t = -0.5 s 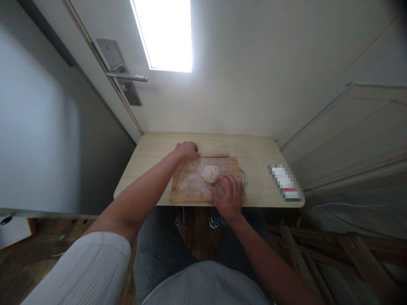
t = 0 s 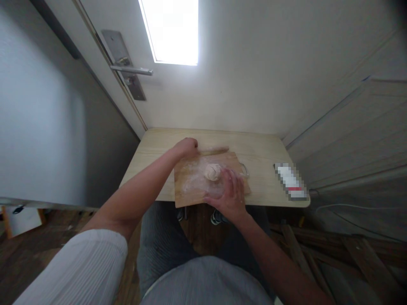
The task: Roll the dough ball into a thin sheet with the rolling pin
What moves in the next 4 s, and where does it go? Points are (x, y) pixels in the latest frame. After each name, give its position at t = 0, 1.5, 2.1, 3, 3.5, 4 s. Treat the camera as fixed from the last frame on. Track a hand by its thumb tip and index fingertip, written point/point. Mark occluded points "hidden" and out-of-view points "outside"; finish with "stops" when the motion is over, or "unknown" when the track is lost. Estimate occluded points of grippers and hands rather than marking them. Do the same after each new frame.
wooden rolling pin: (207, 152) (189, 161) stops
left hand: (197, 154)/(197, 151) (181, 168)/(180, 167) (181, 171)/(180, 163) (189, 164)/(186, 157) (223, 179)/(224, 170) (216, 154)/(212, 164)
right hand: (206, 196)/(223, 171) (203, 165)/(204, 158) (202, 166)/(203, 162) (208, 157)/(208, 162) (227, 156)/(213, 167) (220, 154)/(208, 161)

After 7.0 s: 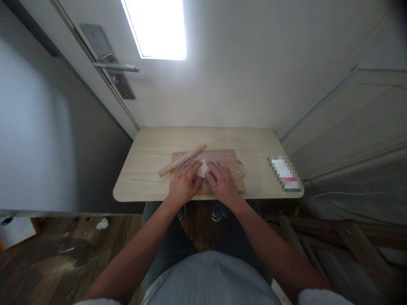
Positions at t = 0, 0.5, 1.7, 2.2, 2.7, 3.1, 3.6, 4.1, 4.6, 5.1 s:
wooden rolling pin: (183, 160) (183, 160) (212, 162) (212, 164) (208, 162) (207, 164) (209, 170) (208, 173) (210, 171) (209, 163)
left hand: (201, 178)/(204, 164) (197, 177)/(201, 165) (198, 165)/(199, 163) (195, 154)/(194, 158) (191, 156)/(190, 159) (191, 159)/(189, 161) (191, 163)/(190, 163) (191, 167)/(190, 168) (191, 164)/(190, 164) (191, 157)/(190, 157)
right hand: (207, 174)/(205, 162) (207, 175)/(207, 164) (228, 159)/(230, 161) (226, 162)/(228, 166) (221, 155)/(224, 160) (222, 157)/(223, 162) (223, 162)/(225, 169) (223, 167)/(225, 173) (224, 163)/(227, 171) (224, 157)/(226, 165)

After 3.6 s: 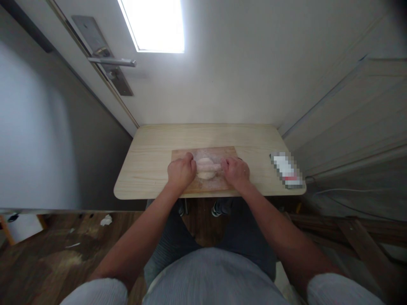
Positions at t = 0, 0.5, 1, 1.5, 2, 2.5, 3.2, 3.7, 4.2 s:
wooden rolling pin: (209, 168) (208, 171) (210, 168) (209, 161) (208, 158) (208, 159) stops
left hand: (191, 160)/(190, 161) (191, 165)/(190, 165) (191, 162)/(190, 161) (191, 154)/(190, 154) (191, 151)/(191, 151) (193, 152)/(193, 152) (198, 152)/(199, 146) stops
right hand: (223, 160)/(225, 166) (224, 164)/(226, 170) (225, 161)/(228, 168) (224, 155)/(226, 162) (224, 152)/(225, 159) (224, 153)/(225, 157) (216, 152)/(215, 149) (214, 152)/(215, 147) (219, 155)/(220, 157)

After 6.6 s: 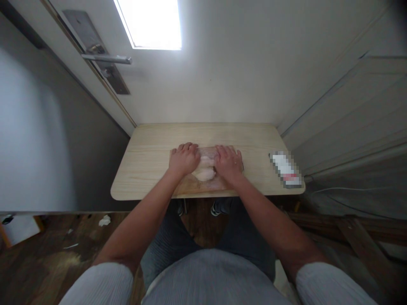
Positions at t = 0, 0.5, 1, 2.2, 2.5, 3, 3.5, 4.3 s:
wooden rolling pin: (206, 163) (205, 159) (206, 165) (207, 180) (206, 181) (207, 176) (207, 169) (206, 162)
left hand: (197, 154)/(197, 147) (196, 149)/(197, 143) (200, 156)/(198, 150) (202, 184)/(198, 167) (202, 187)/(198, 169) (202, 172)/(198, 159) (202, 161)/(199, 151) (201, 150)/(199, 145)
right hand: (217, 153)/(216, 147) (215, 149)/(215, 143) (216, 157)/(216, 154) (217, 188)/(221, 172) (217, 189)/(221, 174) (215, 173)/(219, 163) (214, 163)/(217, 159) (213, 152)/(216, 145)

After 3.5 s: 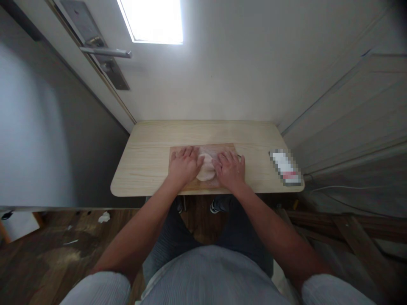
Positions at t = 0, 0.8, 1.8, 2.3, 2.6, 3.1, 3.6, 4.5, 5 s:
wooden rolling pin: (207, 166) (206, 159) (203, 153) (204, 157) (205, 160) (206, 165) (206, 168) (205, 158) (206, 164)
left hand: (203, 158)/(199, 148) (201, 147)/(200, 142) (197, 135)/(195, 138) (199, 142)/(196, 140) (201, 145)/(198, 140) (203, 155)/(199, 148) (203, 162)/(199, 152) (201, 144)/(199, 139) (204, 152)/(201, 145)
right hand: (214, 161)/(217, 156) (213, 149)/(217, 142) (208, 141)/(214, 134) (209, 145)/(215, 138) (211, 150)/(215, 143) (212, 161)/(217, 153) (212, 168)/(217, 157) (210, 147)/(215, 140) (212, 157)/(217, 149)

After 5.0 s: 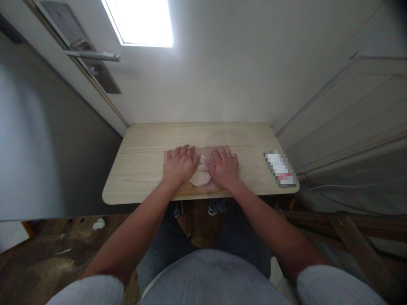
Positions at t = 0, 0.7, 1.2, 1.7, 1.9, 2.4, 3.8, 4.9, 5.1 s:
wooden rolling pin: (201, 168) (202, 174) (201, 167) (200, 163) (199, 162) (199, 169) (199, 164) (199, 184) (200, 179)
left hand: (198, 156)/(195, 149) (199, 169)/(195, 157) (197, 158)/(195, 148) (196, 149)/(194, 143) (195, 148)/(194, 143) (196, 157)/(193, 149) (195, 152)/(193, 144) (197, 193)/(194, 174) (197, 185)/(194, 167)
right hand: (207, 161)/(212, 152) (208, 175)/(215, 161) (207, 164)/(212, 154) (205, 153)/(210, 144) (205, 151)/(210, 143) (205, 163)/(211, 152) (204, 154)/(210, 146) (209, 200)/(214, 180) (208, 190)/(213, 172)

